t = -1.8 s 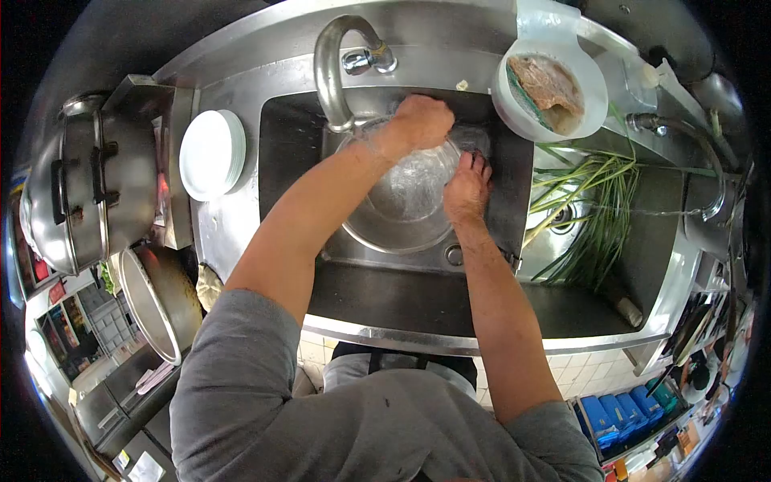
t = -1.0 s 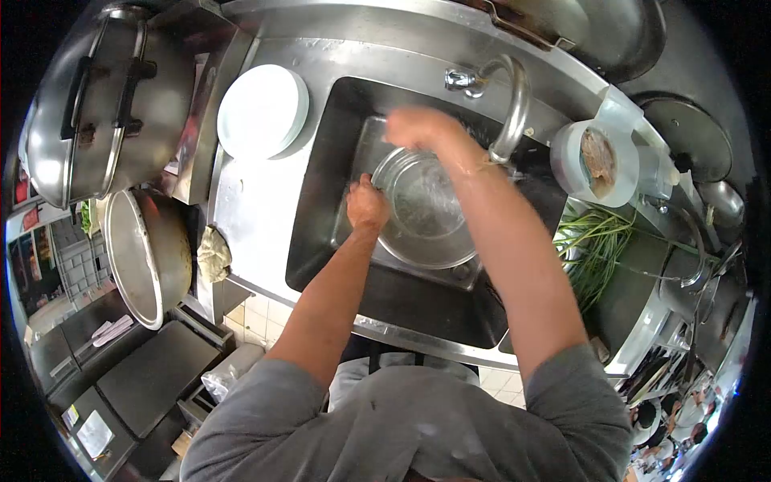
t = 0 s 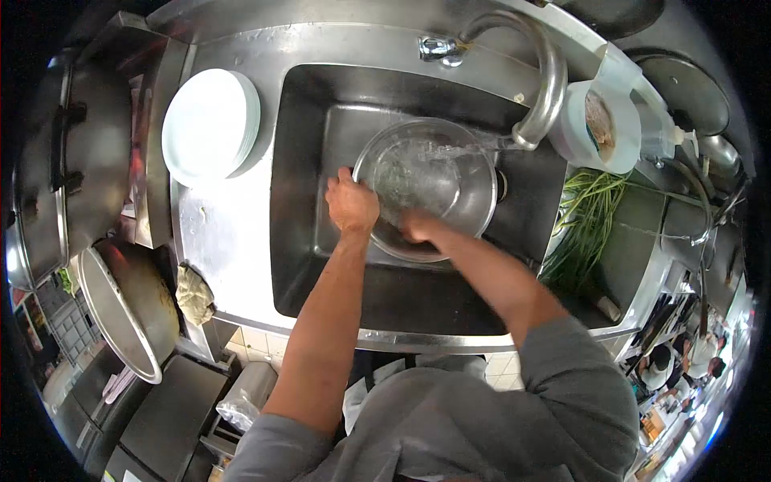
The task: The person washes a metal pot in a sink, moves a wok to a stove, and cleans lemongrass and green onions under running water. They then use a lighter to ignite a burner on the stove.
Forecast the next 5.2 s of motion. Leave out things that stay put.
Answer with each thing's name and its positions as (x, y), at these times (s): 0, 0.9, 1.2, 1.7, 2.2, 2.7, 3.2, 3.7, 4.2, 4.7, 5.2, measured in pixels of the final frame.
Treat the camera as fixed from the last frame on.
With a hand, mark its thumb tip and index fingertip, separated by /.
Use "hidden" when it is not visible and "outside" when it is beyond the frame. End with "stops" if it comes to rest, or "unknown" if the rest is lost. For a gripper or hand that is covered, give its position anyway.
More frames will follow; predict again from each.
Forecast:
steel pot with two handles: (425, 189) (432, 188) (437, 187) (434, 182) (433, 182) (445, 186) (432, 177) (434, 173) (437, 180) (423, 193) (433, 199)
left hand: (364, 181)/(347, 172) (373, 179)/(358, 172) (376, 178)/(361, 174) (373, 176)/(355, 175) (371, 188)/(358, 176) (384, 174)/(368, 168) (373, 166)/(357, 170) (377, 161)/(358, 164) (373, 178)/(360, 170) (363, 210)/(347, 201) (379, 170)/(367, 158)
right hand: (405, 220)/(408, 211) (405, 159)/(405, 157) (434, 228)/(434, 216) (397, 208)/(400, 198) (435, 195)/(440, 188) (450, 195)/(455, 183) (387, 203)/(394, 191) (360, 188)/(358, 179) (424, 204)/(429, 200) (392, 219)/(389, 213) (407, 150)/(408, 149)

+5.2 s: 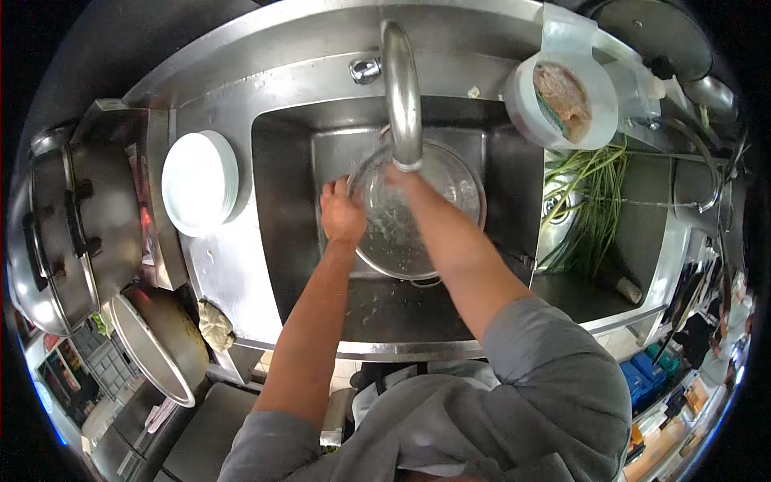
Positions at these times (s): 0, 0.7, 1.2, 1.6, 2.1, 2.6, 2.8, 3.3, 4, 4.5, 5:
steel pot with two handles: (417, 210) (415, 196) (396, 193) (391, 192) (469, 270) (429, 304) (425, 327) (515, 365) (671, 324) (689, 307) (699, 318)
left hand: (359, 191)/(347, 182) (354, 198)/(336, 177) (354, 236)/(323, 211) (338, 154)/(325, 143) (440, 148)/(424, 138) (309, 214)/(295, 189) (274, 269)/(259, 253) (359, 435)/(341, 426) unknown
right hand: (393, 163)/(396, 162) (419, 204)/(425, 203) (413, 202)/(412, 186) (459, 192)/(463, 190) (567, 392)/(575, 374) (560, 323)/(562, 311) (561, 299)/(564, 286) (591, 263)/(583, 249) (635, 244)/(634, 235) (629, 242)/(629, 231) (615, 238)/(615, 229)

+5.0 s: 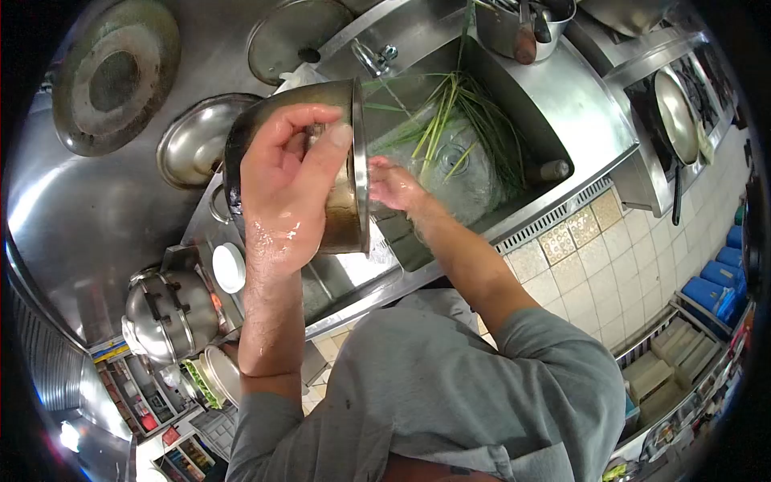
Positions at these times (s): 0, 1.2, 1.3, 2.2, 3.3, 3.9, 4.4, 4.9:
steel pot with two handles: (316, 165) (275, 258) (280, 252) (279, 266) (307, 252) (305, 246) stops
left hand: (339, 125)/(337, 111) (264, 298)/(270, 297) (267, 280)/(270, 279) (218, 270)/(220, 266) (287, 302)/(283, 308) (271, 282)/(285, 278) (301, 403)/(306, 396) (322, 435)/(325, 434)
right hand: (365, 165)/(362, 160) (247, 209)/(250, 202) (252, 214)/(258, 202) (328, 230)/(320, 235) (354, 199)/(349, 206) (317, 181)/(325, 184) (281, 296)/(279, 291) (296, 429)/(296, 423)

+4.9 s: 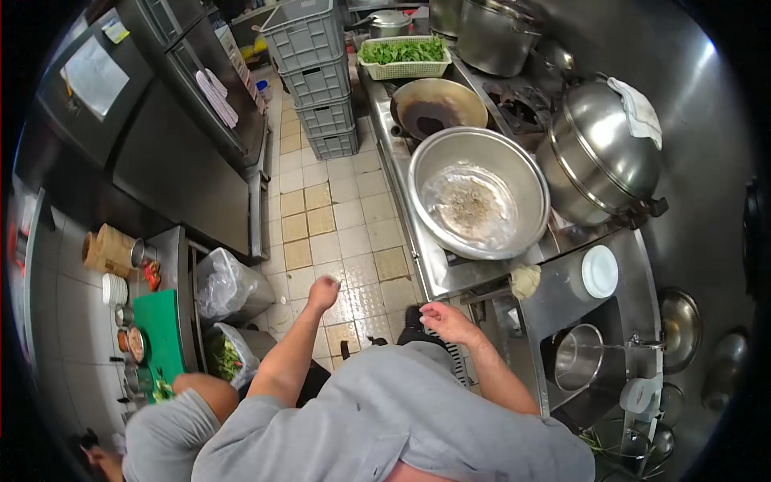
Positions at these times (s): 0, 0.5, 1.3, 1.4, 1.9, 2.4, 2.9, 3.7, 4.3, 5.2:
stained wok with black handle: (437, 112) (437, 112) (437, 111) (437, 109) (353, 89) (341, 203) (353, 258) (400, 198) (433, 218) (440, 229)
left hand: (338, 283)/(332, 280) (404, 139)/(406, 127) (399, 121)/(398, 123) (399, 114)/(397, 115) (301, 94)/(297, 93) (291, 192)/(290, 189) (334, 235)/(339, 234) (374, 210)/(375, 207) (415, 234)/(416, 232) (429, 232)/(431, 230)
right hand: (424, 317)/(423, 309) (373, 236)/(376, 232) (334, 270)/(335, 276) (303, 275)/(304, 281) (260, 272)/(259, 273) (266, 284)/(267, 285) (312, 243)/(315, 244) (319, 226)/(320, 228) stops

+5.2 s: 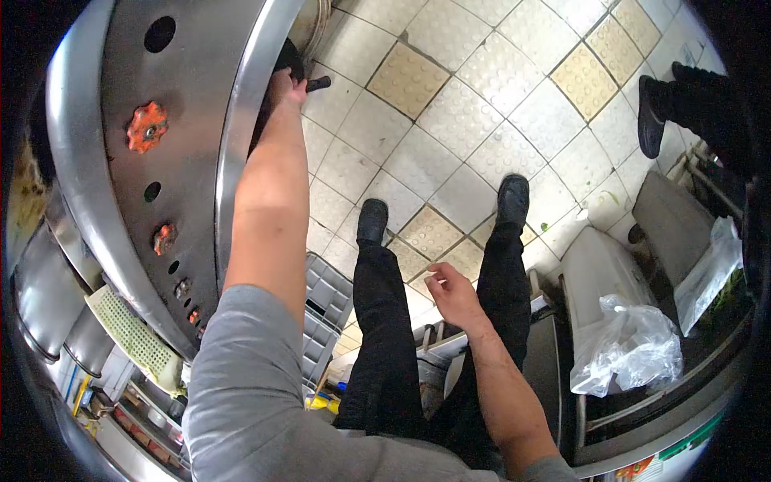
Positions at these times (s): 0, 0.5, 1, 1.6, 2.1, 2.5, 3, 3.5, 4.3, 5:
stained wok with black handle: (287, 63) (298, 57) (274, 89) (278, 81) hidden hidden hidden hidden hidden hidden
left hand: (285, 62)/(285, 65) (290, 58)/(290, 75) (264, 64)/(261, 80) (262, 77)/(252, 89) (319, 223)/(309, 221) (254, 366)/(276, 366) unknown
right hand: (430, 278)/(432, 268) (426, 279)/(428, 269) (424, 273)/(425, 264) (420, 275)/(422, 267) (476, 263)/(474, 272) (701, 234)/(693, 233) unknown

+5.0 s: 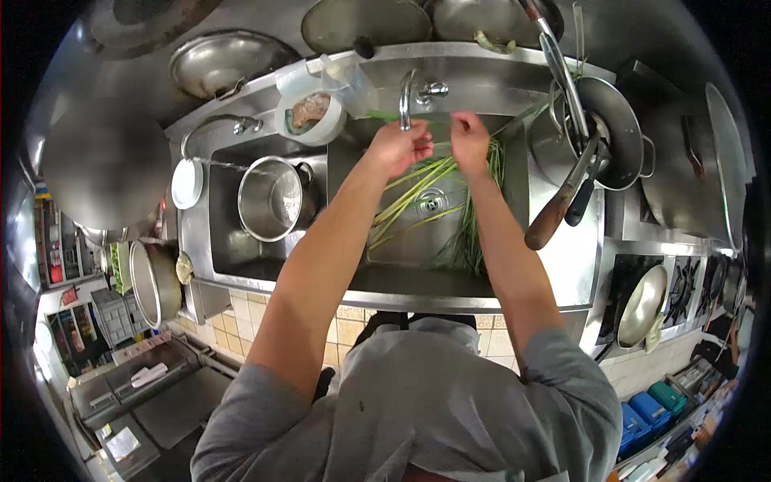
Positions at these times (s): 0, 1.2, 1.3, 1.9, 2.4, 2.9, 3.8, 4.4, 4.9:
bunch of lemongrass stalks: (419, 187) (419, 187) (419, 187) (419, 187) (419, 187) (422, 194) (447, 199) (409, 194) (412, 190)
left hand: (419, 117)/(423, 124) (354, 261)/(358, 247) (346, 266)/(350, 253) (310, 279)/(320, 264) (334, 253)/(343, 240) (430, 134)/(430, 140) (364, 253)/(363, 251) (409, 174)/(412, 150) (424, 138)/(428, 130)
right hand: (451, 120)/(449, 117) (470, 416)/(474, 411) (476, 419)/(478, 416) (468, 401)/(471, 394) (472, 336)/(471, 346) (414, 206)/(414, 200) (424, 222)/(419, 218) (393, 199)/(394, 191) (408, 170)/(407, 168)

